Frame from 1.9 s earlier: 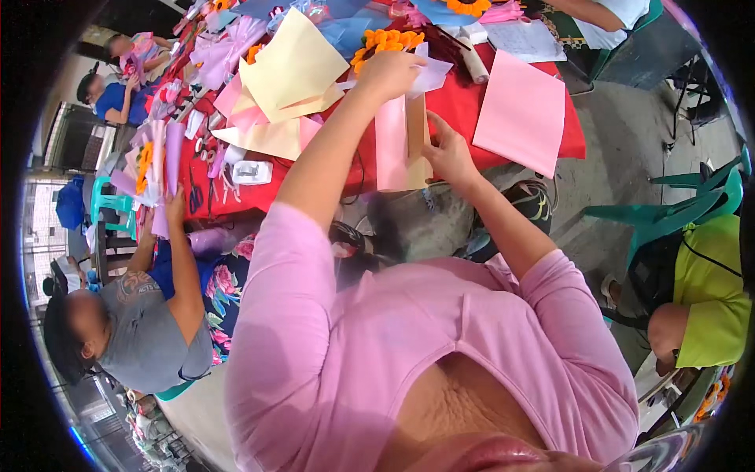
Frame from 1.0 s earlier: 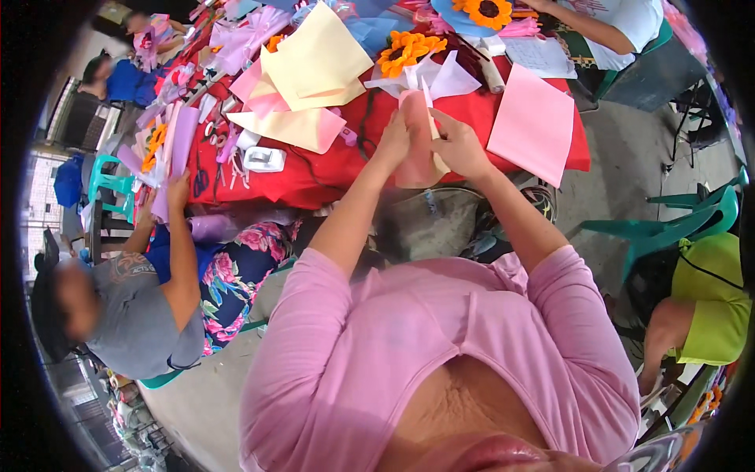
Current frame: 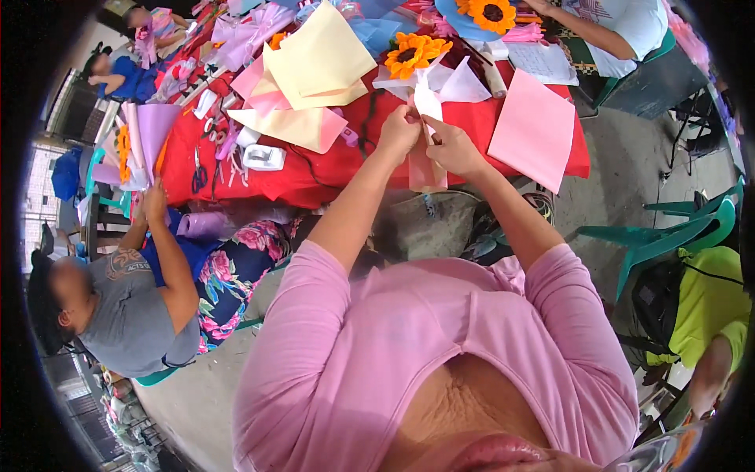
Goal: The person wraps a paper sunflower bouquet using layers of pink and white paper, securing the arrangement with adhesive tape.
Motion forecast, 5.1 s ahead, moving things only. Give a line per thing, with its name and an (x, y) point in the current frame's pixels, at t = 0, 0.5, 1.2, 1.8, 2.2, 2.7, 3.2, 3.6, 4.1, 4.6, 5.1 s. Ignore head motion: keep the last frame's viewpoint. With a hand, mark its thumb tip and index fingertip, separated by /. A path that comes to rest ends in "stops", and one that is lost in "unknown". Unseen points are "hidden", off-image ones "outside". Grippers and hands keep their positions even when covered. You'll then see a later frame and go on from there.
sunflower bouquet in pink and white wrapping: (425, 97) (424, 102) (448, 111) (447, 104) (444, 108) (445, 113) (449, 112) (454, 116) (513, 131) (553, 145) (489, 106)
left hand: (421, 125)/(417, 116) (418, 109)/(406, 116) (440, 120)/(434, 128) (414, 100)/(417, 109) (433, 111)/(419, 114) (441, 114)/(436, 116) (444, 110)/(435, 110) (452, 115)/(447, 111) (513, 130)/(511, 125) (462, 122)/(457, 119) (292, 125)/(293, 122)
right hand: (430, 152)/(424, 122) (413, 168)/(409, 142) (448, 151)/(449, 128) (445, 145)/(451, 120) (444, 152)/(448, 125) (445, 156)/(449, 129) (455, 155)/(451, 129) (455, 136)/(448, 124) (509, 143)/(500, 136) (548, 152)/(540, 150) (487, 114)/(483, 114)

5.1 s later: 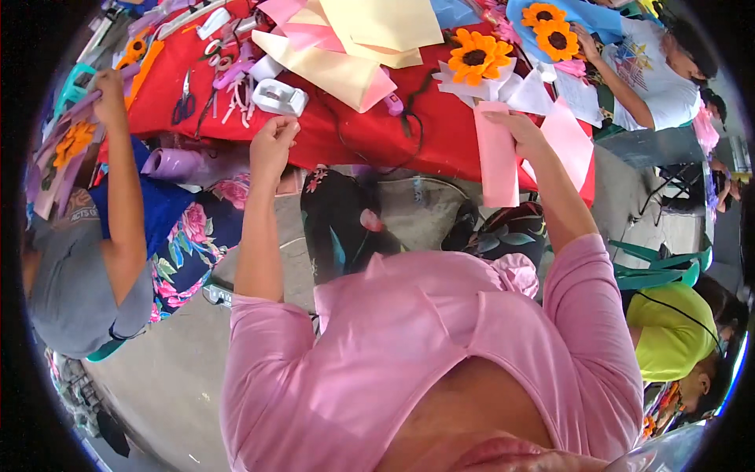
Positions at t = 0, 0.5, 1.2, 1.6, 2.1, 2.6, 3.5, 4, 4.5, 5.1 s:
sunflower bouquet in pink and white wrapping: (491, 106) (548, 139) (536, 139) (530, 131) stops
white tape dispenser: (280, 98) (280, 98) (340, 123) (416, 117) (508, 150) (467, 154) (411, 161) (382, 182) (345, 129) (350, 126)
left hand: (295, 123)/(295, 120) (330, 102)/(327, 77) (317, 131)/(327, 107) (396, 136)/(396, 98) (479, 150)/(495, 127) (442, 154)/(454, 138) (393, 177)/(402, 141) (368, 206)/(368, 161) (337, 144)/(341, 112) (340, 135)/(344, 112)
right hand: (489, 114)/(485, 114) (541, 151)/(567, 150) (540, 158)/(540, 151) (537, 148)/(535, 140) (524, 152)/(520, 145) (479, 158)/(484, 156) (452, 162)/(464, 164) (452, 177)/(454, 182) (492, 211)/(489, 207) (508, 235)/(498, 218)

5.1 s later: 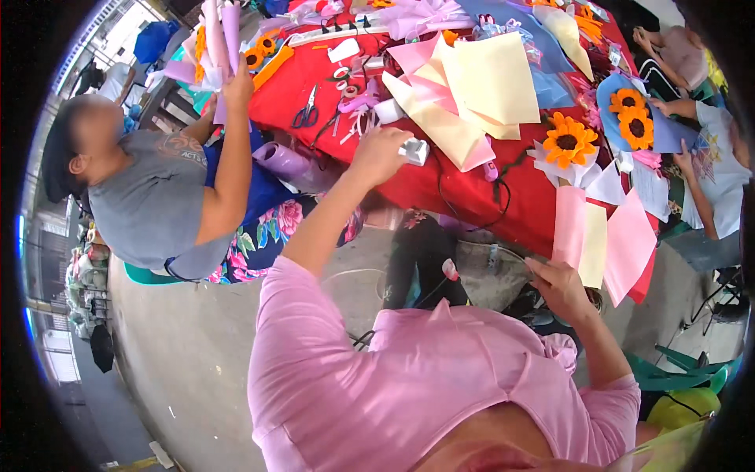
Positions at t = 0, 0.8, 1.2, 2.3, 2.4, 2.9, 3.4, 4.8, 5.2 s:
left hand: (397, 156)/(405, 135) (358, 124)/(366, 107) (348, 121)/(342, 111) (346, 122)/(345, 107) (350, 122)/(348, 108) (438, 119)/(439, 114) (562, 217)/(571, 200) (586, 180)/(592, 177) (556, 213)/(566, 200)
right hand: (535, 282)/(529, 265) (533, 287)/(531, 248) (532, 291)/(527, 252) (525, 292)/(518, 252) (524, 293)/(519, 253) (577, 285)/(586, 245) (597, 250)/(623, 235) (587, 235)/(615, 215) (581, 237)/(606, 209)

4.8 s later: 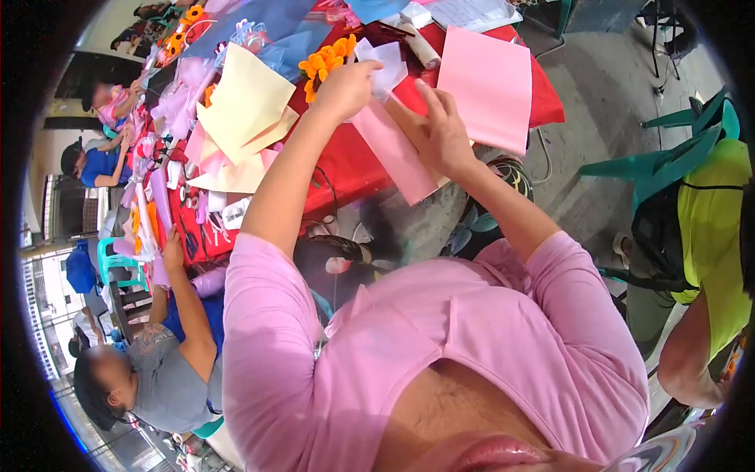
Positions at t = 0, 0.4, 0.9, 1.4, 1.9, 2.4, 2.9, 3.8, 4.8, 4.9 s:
left hand: (372, 84)/(381, 72) (373, 141)/(369, 122) (376, 143)/(384, 127) (395, 144)/(392, 120) (394, 146)/(391, 117) (397, 150)/(386, 126) (397, 146)/(387, 117) (376, 111)/(372, 118) (377, 114)/(376, 125) (379, 113)/(381, 120)
right hand: (424, 126)/(424, 82) (408, 139)/(394, 96) (417, 128)/(406, 78) (418, 112)/(422, 72) (448, 99)/(443, 67) (406, 99)/(382, 67) (384, 112)/(366, 76) (384, 131)/(372, 89) stops

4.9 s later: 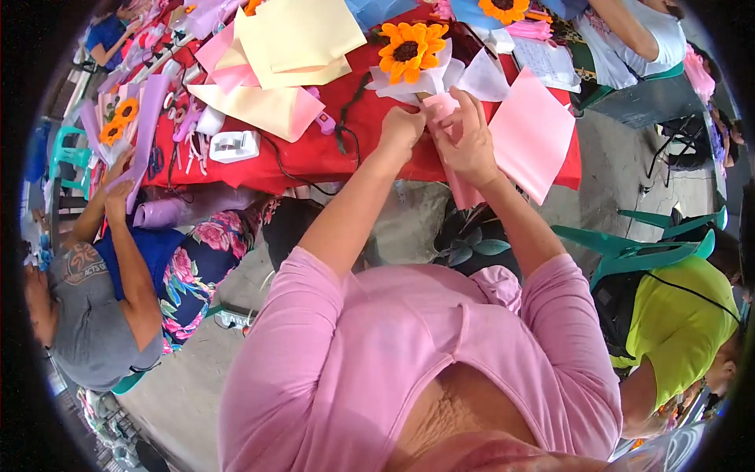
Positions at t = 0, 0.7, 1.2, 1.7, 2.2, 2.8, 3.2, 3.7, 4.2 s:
sunflower bouquet in pink and white wrapping: (438, 101) (444, 95) (464, 89) (478, 87) (480, 84) (485, 91) (487, 89) (476, 81) (489, 94)
left hand: (430, 109)/(425, 116) (435, 101)/(429, 106) (457, 89)/(451, 88) (476, 86)/(471, 91) (479, 84)/(476, 89) (481, 90)/(483, 95) (490, 92)/(488, 95) (480, 88)/(465, 76) (493, 105)/(479, 85)
right hand: (440, 131)/(454, 92) (456, 132)/(476, 99) (487, 143)/(505, 134) (489, 122)/(491, 116) (488, 120)/(489, 104) (490, 123)/(496, 95) (489, 126)/(511, 97) (495, 136)/(531, 102) (486, 120)/(513, 80)

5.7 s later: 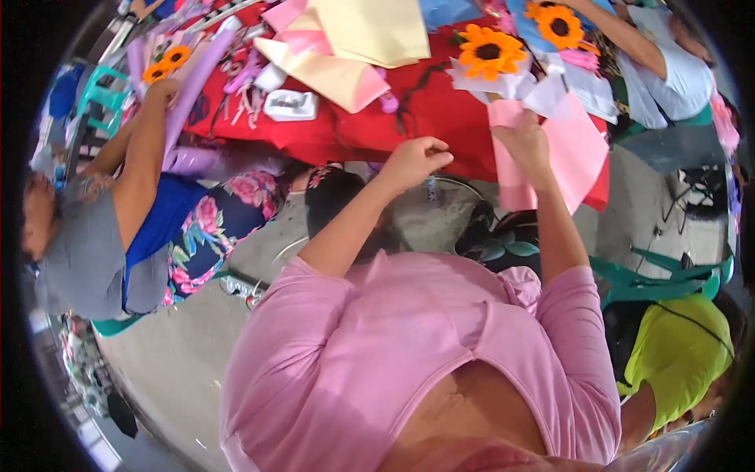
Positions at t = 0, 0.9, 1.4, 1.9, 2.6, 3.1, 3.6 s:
left hand: (447, 158)/(444, 148) (298, 118)/(283, 84) (302, 122)/(289, 89) (303, 121)/(295, 88) (306, 121)/(298, 91) (302, 121)/(292, 89) (303, 119)/(290, 90)
right hand: (495, 130)/(522, 119) (310, 103)/(315, 95) (292, 104)/(317, 105) (321, 105)/(335, 105) (327, 102)/(336, 111) (331, 108)/(330, 112) (320, 182)/(324, 171)

